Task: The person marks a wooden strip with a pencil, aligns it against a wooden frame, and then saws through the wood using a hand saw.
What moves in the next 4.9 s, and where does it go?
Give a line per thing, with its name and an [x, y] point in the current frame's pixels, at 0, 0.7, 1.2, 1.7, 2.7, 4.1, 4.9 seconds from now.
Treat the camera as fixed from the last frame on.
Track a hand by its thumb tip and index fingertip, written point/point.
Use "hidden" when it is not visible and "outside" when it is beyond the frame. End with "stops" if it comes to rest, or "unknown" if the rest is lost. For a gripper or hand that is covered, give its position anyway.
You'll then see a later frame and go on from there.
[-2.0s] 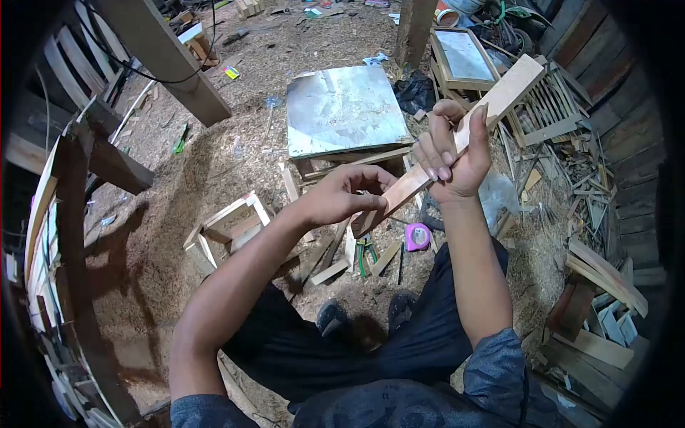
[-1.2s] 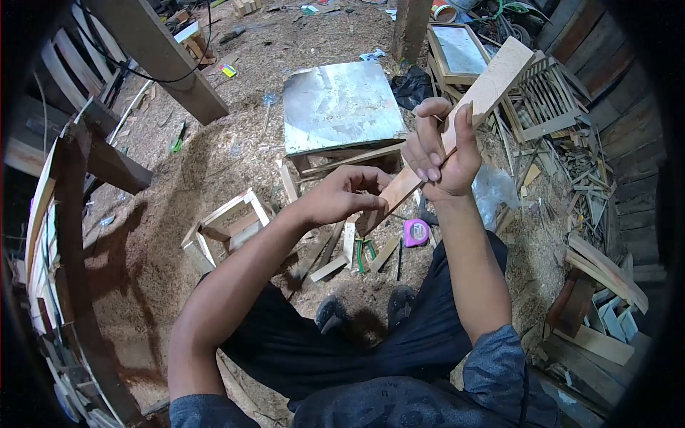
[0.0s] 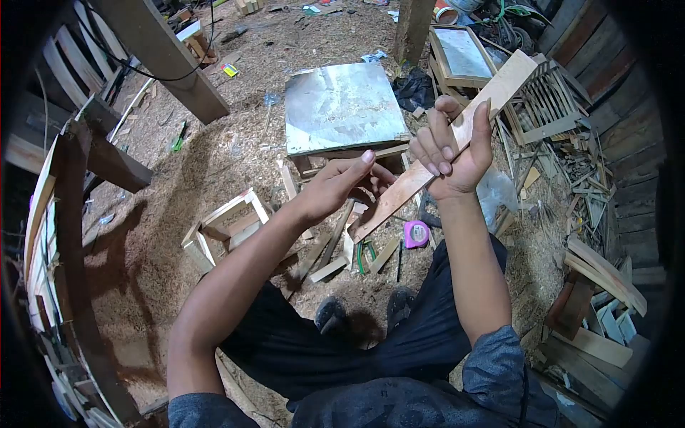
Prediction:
long wooden strip: [445, 148] [443, 148] [386, 132] [387, 114] [352, 113] [377, 103] [355, 132]
left hand: [370, 151]/[391, 183] [378, 168]/[393, 179] [364, 152]/[378, 166] [372, 173]/[365, 169] [354, 148]/[343, 151] [369, 167]/[357, 158] [318, 121]/[326, 113]
right hand: [490, 103]/[440, 105] [487, 102]/[436, 105] [415, 100]/[401, 100] [394, 110]/[377, 101] [367, 138]/[361, 142] [388, 127]/[377, 114] [360, 153]/[356, 134]

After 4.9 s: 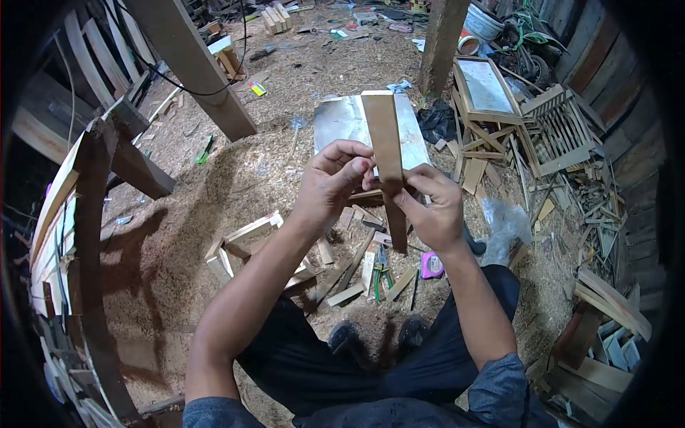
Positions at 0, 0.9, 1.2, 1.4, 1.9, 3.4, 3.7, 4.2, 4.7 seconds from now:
long wooden strip: [390, 171] [378, 169] [377, 170] [377, 169] [384, 176] [374, 194] [361, 193] [306, 251] [311, 255]
left hand: [357, 159]/[364, 151] [352, 165]/[361, 159] [354, 167]/[367, 160] [354, 166]/[367, 159] [363, 159]/[369, 158] [366, 167]/[375, 149] [352, 163]/[357, 149] [189, 236]/[186, 222] [226, 273]/[230, 269]
right hand: [392, 191]/[390, 173] [383, 200]/[387, 183] [389, 196]/[392, 180] [388, 195]/[393, 178] [382, 197]/[385, 185] [375, 198]/[359, 210] [359, 196]/[354, 178] [306, 261]/[306, 243] [298, 252]/[298, 234]

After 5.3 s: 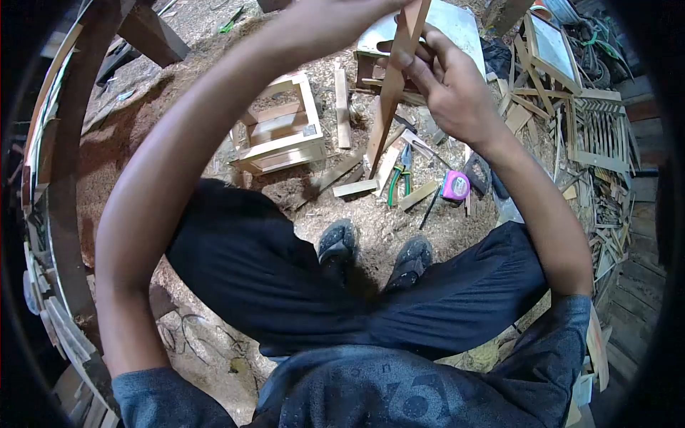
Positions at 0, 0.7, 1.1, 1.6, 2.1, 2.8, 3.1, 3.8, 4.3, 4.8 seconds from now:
long wooden strip: [394, 80] [384, 141] [387, 120] [480, 33] [500, 62] [483, 80] [463, 81] [208, 184] [267, 182] [215, 159]
short wooden piece: [418, 195] [414, 198] [418, 157] [508, 33] [508, 37] [494, 43] [476, 48] [308, 103] [313, 79] [259, 96]
small wooden box frame: [276, 126] [276, 126] [276, 126] [276, 126] [276, 126] [276, 126] [276, 126] [276, 126] [283, 111] [284, 105]
left hand: outside/[404, 9] [401, 101]/[394, 114] [409, 75]/[406, 86] outside [513, 26]/[521, 33] [509, 35]/[510, 39] [491, 18]/[491, 26] [199, 116]/[201, 129] [234, 117]/[249, 129] [221, 94]/[230, 102]
right hand: [400, 56]/[396, 42] [434, 200]/[424, 184] [421, 169]/[423, 165] [507, 45]/[511, 14] [507, 71]/[515, 27] [493, 76]/[486, 52] [481, 73]/[470, 59] [304, 113]/[315, 111] [315, 88]/[319, 81] [251, 118]/[269, 107]

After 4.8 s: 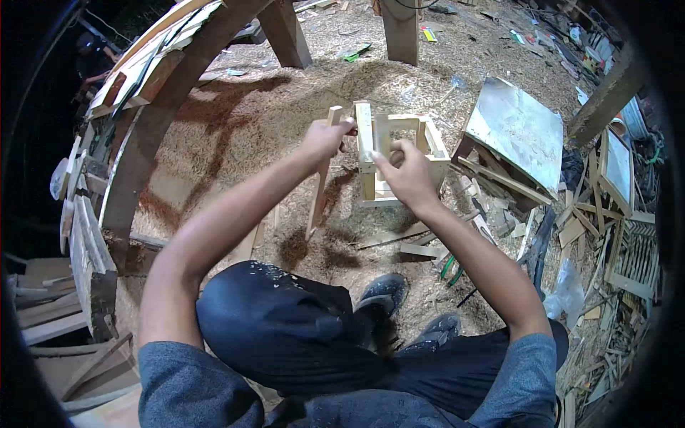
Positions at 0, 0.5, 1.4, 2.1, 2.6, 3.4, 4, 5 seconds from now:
long wooden strip: [322, 173] [326, 171] [325, 167] [320, 171] [313, 181] [291, 170] [569, 91] [591, 122]
short wooden piece: [383, 139] [363, 133] [361, 128] [356, 133] [348, 144] [360, 135] [616, 78] [598, 107]
small wooden box frame: [400, 156] [398, 157] [398, 159] [396, 159] [392, 164] [387, 163] stops
left hand: [352, 121]/[354, 132] [357, 119]/[354, 123] [355, 117]/[350, 124] [348, 123]/[344, 130] [338, 134]/[335, 142] [326, 111]/[314, 116] unknown
right hand: [374, 156]/[390, 153] [356, 150]/[375, 147] [351, 147]/[372, 139] [345, 150]/[368, 143] [339, 162]/[360, 155] [357, 153]/[374, 146] [613, 98]/[616, 66] [587, 132]/[602, 105]

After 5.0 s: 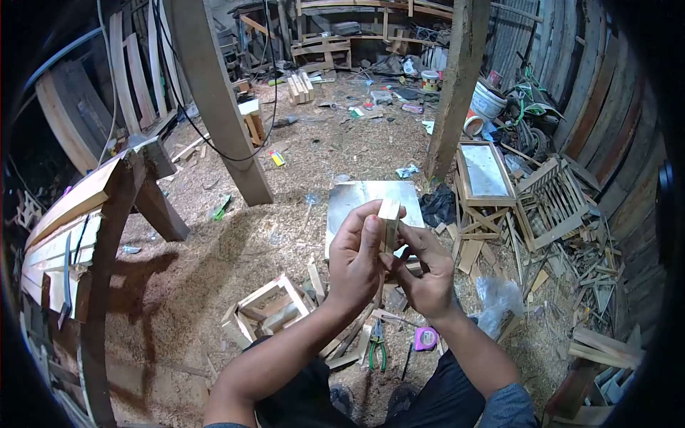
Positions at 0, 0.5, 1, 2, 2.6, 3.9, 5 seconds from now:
long wooden strip: [381, 257] [387, 257] [391, 258] [390, 263] [382, 256] [398, 273] [386, 255]
short wooden piece: [392, 227] [398, 228] [400, 229] [399, 227] [362, 219] [370, 230] [379, 231]
left hand: [366, 217]/[386, 206] [371, 221]/[393, 210] [377, 223]/[394, 211] [396, 230]/[399, 209] [326, 184]/[337, 179] [358, 210]/[363, 209] [383, 226]/[376, 208]
right hand: [386, 259]/[395, 222] [391, 262]/[402, 224] [393, 264]/[401, 225] [395, 262]/[398, 232] [369, 261]/[374, 233] [382, 268]/[386, 246] [388, 267]/[391, 248]

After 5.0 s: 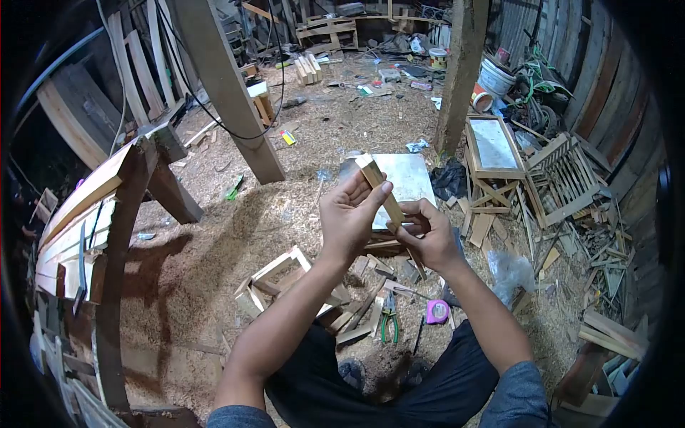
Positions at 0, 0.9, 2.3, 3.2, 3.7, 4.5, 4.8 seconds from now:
long wooden strip: [393, 216] [411, 211] [416, 214] stops
short wooden piece: [385, 193] [403, 191] [385, 210] [391, 211] stops
left hand: [387, 185]/[381, 170] [402, 184]/[398, 175] [372, 214]/[376, 208] [372, 216]/[375, 210] [372, 216]/[375, 211] [371, 221]/[373, 212] [367, 232]/[373, 215]
right hand: [396, 229]/[398, 211] [412, 206]/[418, 194] [399, 217]/[399, 215] [409, 216]/[406, 211] [409, 217]/[407, 211] [422, 212]/[407, 204] [425, 214]/[410, 200]

